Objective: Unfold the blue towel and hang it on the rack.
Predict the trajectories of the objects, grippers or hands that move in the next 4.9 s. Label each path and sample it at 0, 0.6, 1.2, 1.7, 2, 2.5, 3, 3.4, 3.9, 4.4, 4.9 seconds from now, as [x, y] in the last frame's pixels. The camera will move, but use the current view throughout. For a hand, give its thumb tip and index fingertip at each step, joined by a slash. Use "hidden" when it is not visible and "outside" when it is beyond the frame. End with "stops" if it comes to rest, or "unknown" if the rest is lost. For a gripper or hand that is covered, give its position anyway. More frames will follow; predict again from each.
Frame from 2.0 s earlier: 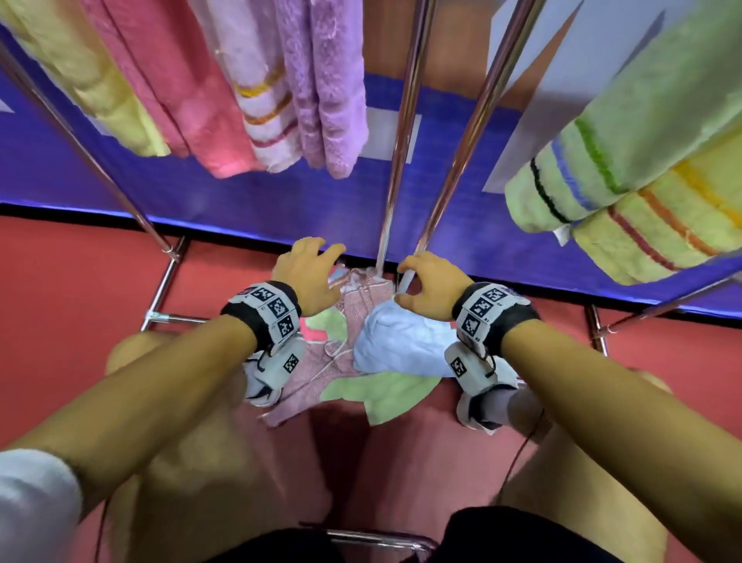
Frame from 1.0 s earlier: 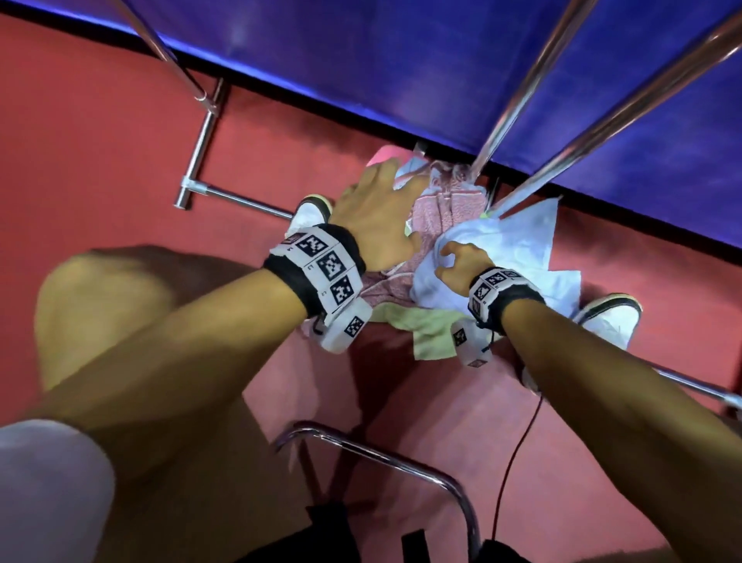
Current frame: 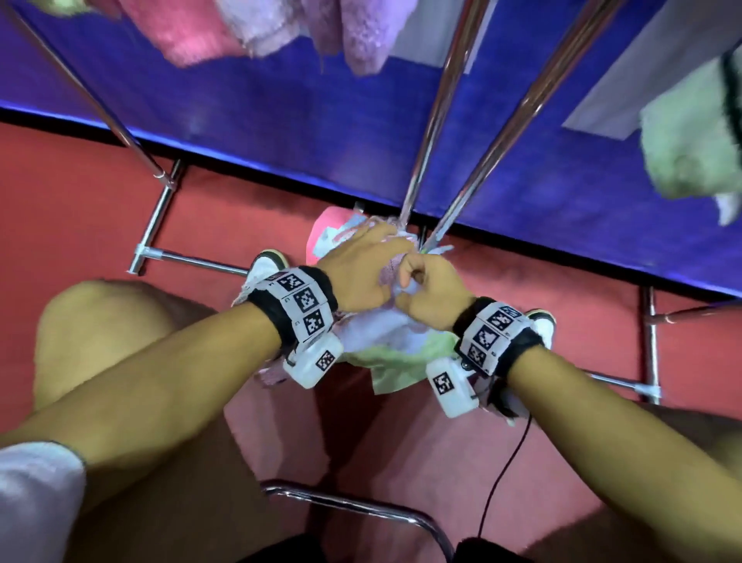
light blue towel: [385, 330] [444, 386] [451, 435] [401, 414] [394, 412] [407, 392] [403, 422] [414, 420] [423, 408] [425, 378] [417, 379]
left hand: [385, 292]/[405, 251] [417, 256]/[405, 256] [585, 286]/[510, 261] [419, 315]/[418, 313] [434, 349]/[428, 342] [396, 314]/[391, 323] [429, 369]/[425, 343] [439, 344]/[429, 349] [408, 365]/[389, 361] [354, 313]/[340, 321] [361, 283]/[342, 306]
right hand: [399, 300]/[403, 288] [525, 317]/[544, 309] [529, 309]/[492, 284] [460, 357]/[443, 322] [423, 356]/[413, 324] [473, 341]/[468, 321] [448, 356]/[445, 356] [447, 364]/[448, 345] [487, 328]/[490, 331] [558, 302]/[563, 321] [502, 323]/[506, 309]

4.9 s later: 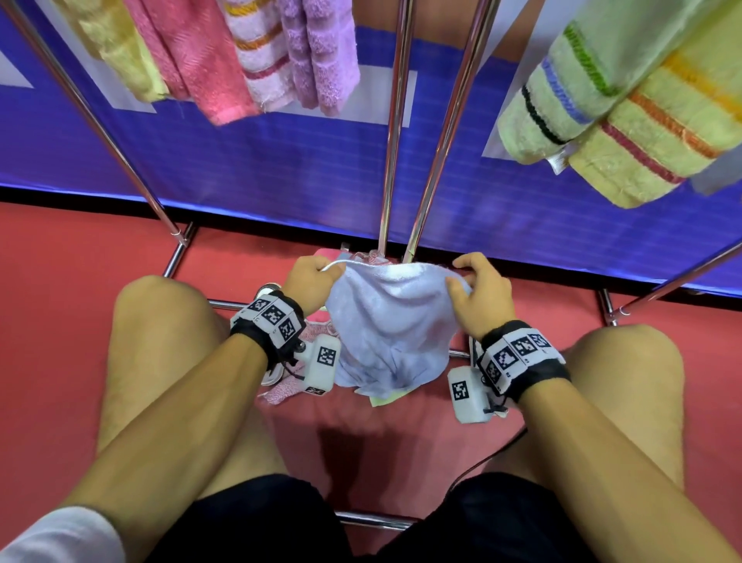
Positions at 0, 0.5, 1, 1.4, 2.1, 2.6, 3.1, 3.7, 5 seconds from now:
light blue towel: [392, 325] [386, 342] [387, 345] [388, 350] [391, 349] [391, 345] [390, 346] [390, 348] [385, 312]
left hand: [344, 265]/[331, 284] [385, 292]/[385, 283] [394, 295]/[396, 280] [394, 292]/[402, 284] [400, 301]/[400, 279] [401, 300]/[400, 276] [400, 303]/[406, 286] [397, 300]/[400, 277] [342, 241]/[348, 243]
right hand: [451, 279]/[453, 269] [419, 307]/[396, 285] [400, 296]/[403, 297] [402, 295]/[411, 306] [397, 291]/[403, 297] [402, 289]/[408, 297] [398, 297]/[410, 295] [400, 292]/[404, 299] [423, 283]/[441, 286]

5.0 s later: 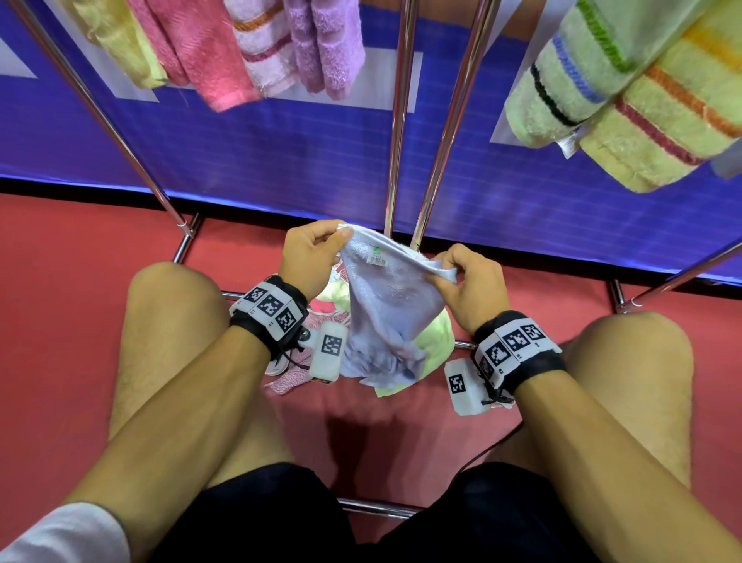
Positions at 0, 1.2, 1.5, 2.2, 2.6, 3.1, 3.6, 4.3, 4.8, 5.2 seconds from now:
light blue towel: [388, 302] [394, 303] [396, 319] [392, 330] [390, 330] [388, 335] [395, 312] [401, 244] outside outside
left hand: [345, 230]/[351, 232] [360, 235]/[357, 245] [392, 263]/[387, 268] [404, 275]/[413, 273] [400, 275]/[413, 279] [409, 294]/[410, 288] [391, 264]/[399, 245] [407, 78]/[418, 57] unknown
right hand: [427, 273]/[445, 275] [452, 251]/[458, 255] [444, 269]/[444, 266] [416, 278]/[415, 272] [411, 281]/[414, 281] [410, 285]/[419, 282] [419, 272]/[435, 270] [469, 79]/[503, 77] unknown

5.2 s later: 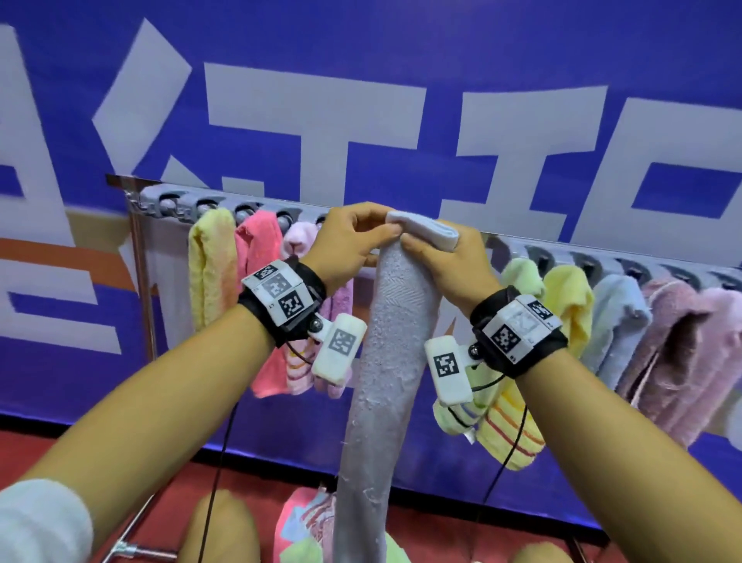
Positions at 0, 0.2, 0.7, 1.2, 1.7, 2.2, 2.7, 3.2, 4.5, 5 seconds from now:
light blue towel: [385, 389] [387, 378] [370, 339] [342, 386] [335, 364] [322, 361] [289, 358] [196, 331] [163, 252] [180, 259]
left hand: [397, 226]/[403, 219] [403, 237]/[400, 229] [369, 338]/[360, 351] [378, 323]/[373, 332] [336, 333]/[329, 350] [347, 289]/[338, 302] [285, 290]/[277, 299] [196, 264]/[199, 267] [137, 211]/[143, 183] [145, 213]/[162, 189]
right hand: [403, 238]/[400, 215] [406, 215]/[402, 205] [451, 181]/[459, 185] [358, 303]/[349, 309] [360, 305]/[366, 322] [359, 287]/[347, 289] [294, 282]/[311, 291] [219, 270]/[224, 274] [176, 179]/[174, 177] [186, 183]/[183, 188]

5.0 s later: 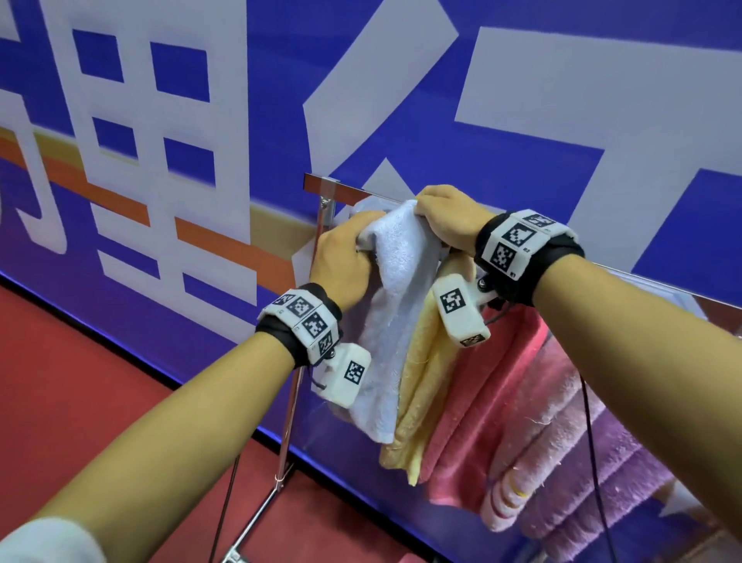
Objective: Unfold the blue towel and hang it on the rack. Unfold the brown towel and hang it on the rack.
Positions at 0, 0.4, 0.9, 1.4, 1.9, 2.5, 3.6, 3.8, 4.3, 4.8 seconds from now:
light blue towel: [388, 313] [381, 333] [378, 351] [381, 340] [370, 331] stops
left hand: [363, 247]/[391, 217] [375, 251]/[400, 220] [386, 271]/[403, 224] [386, 261]/[399, 223] [393, 403]/[405, 365] [391, 409]/[380, 394] outside outside outside outside
right hand: [422, 210]/[420, 219] [425, 235]/[413, 227] [425, 244]/[412, 257] [454, 258]/[435, 250] [451, 356]/[427, 323] [453, 392]/[429, 357] outside outside outside outside

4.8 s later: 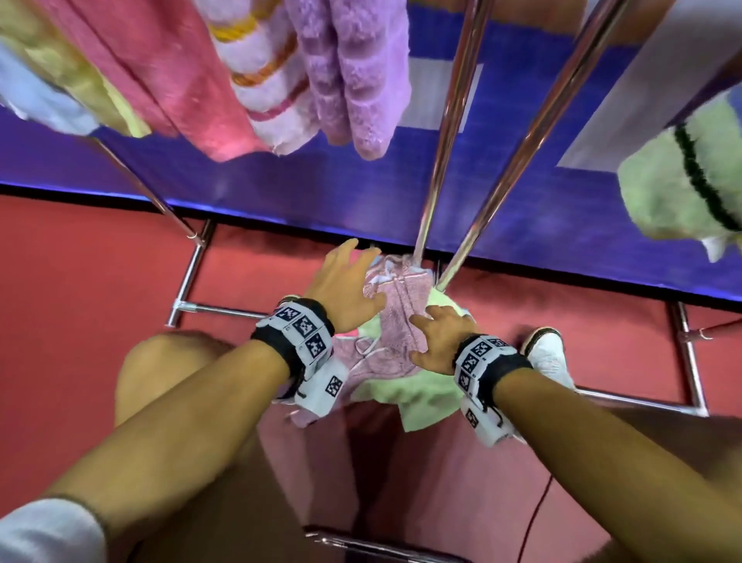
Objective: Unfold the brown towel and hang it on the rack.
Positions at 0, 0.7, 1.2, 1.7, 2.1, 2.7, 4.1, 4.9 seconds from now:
pinkish-brown towel: [388, 331] [400, 320] [376, 336] [418, 349] [422, 356] [437, 360] [445, 378] [443, 335]
left hand: [382, 299]/[374, 251] [379, 312]/[371, 275] [374, 326]/[371, 286] [398, 327]/[395, 331] [447, 309]/[449, 321] [428, 349]/[420, 345] [444, 346]/[440, 354] [385, 327]/[381, 323]
right hand: [409, 350]/[413, 312] [397, 378]/[399, 357] [405, 333]/[405, 329] [466, 312]/[463, 313] [443, 353]/[441, 288] [485, 349]/[497, 333] [444, 352]/[441, 340] [559, 298]/[555, 300]

